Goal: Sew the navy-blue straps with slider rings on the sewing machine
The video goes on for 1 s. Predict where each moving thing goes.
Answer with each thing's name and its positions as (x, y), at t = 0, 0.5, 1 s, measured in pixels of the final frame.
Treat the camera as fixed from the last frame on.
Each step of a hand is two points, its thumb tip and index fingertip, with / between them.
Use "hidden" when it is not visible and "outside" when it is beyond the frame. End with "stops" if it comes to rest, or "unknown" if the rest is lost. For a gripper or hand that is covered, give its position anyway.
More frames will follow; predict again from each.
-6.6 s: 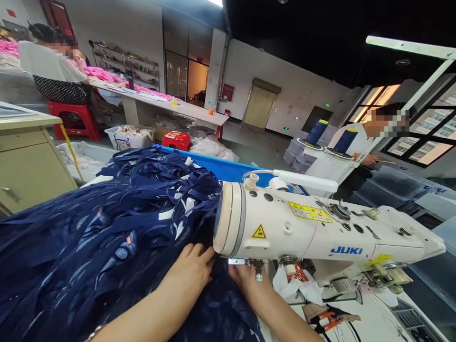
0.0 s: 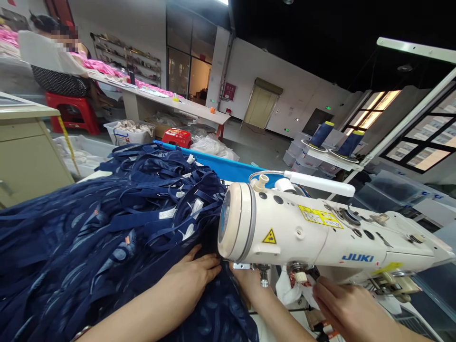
left hand: (203, 284)/(226, 271) (210, 280)/(227, 272) (207, 273)/(220, 270)

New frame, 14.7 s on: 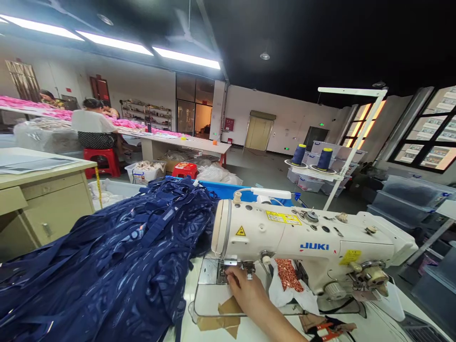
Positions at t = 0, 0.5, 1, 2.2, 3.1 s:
navy-blue garment with straps: hidden hidden (192, 278) (200, 290) (208, 288)
right hand: (233, 277)/(226, 274) (229, 280)/(224, 284) (221, 291)/(210, 275) unknown

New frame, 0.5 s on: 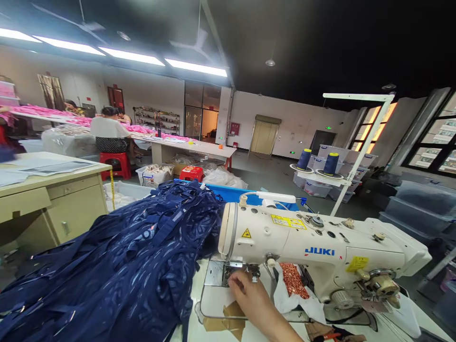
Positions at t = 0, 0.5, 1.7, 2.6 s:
navy-blue garment with straps: hidden (199, 278) (206, 291) (214, 290)
right hand: (234, 283)/(229, 286) (227, 291)/(216, 276) unknown

